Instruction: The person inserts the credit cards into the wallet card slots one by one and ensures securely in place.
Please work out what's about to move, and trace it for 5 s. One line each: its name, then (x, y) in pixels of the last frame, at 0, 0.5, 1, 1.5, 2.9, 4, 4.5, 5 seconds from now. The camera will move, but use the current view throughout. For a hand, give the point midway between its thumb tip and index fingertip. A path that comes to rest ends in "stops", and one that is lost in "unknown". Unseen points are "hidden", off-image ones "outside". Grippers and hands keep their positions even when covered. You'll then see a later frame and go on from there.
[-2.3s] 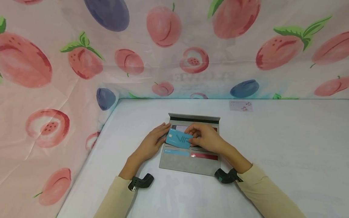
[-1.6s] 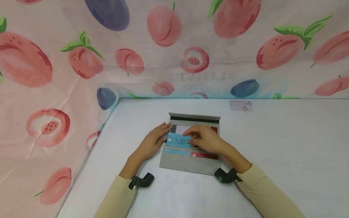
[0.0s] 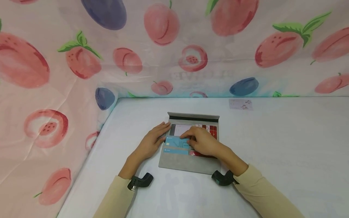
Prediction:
right hand: (185, 140) (184, 143) (183, 144) (183, 144) (184, 145) (220, 108) (236, 108) (241, 110)

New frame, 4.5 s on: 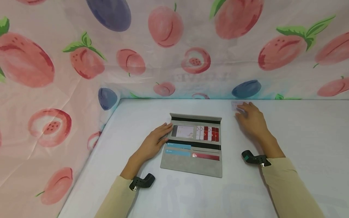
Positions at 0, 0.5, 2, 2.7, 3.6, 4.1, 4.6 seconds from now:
pale pink patterned card: (242, 107) (242, 108) (244, 111) (218, 118) (205, 138) (205, 141) (207, 143)
right hand: (238, 110) (243, 112) (251, 108) (227, 116) (214, 135) (214, 138) (214, 141)

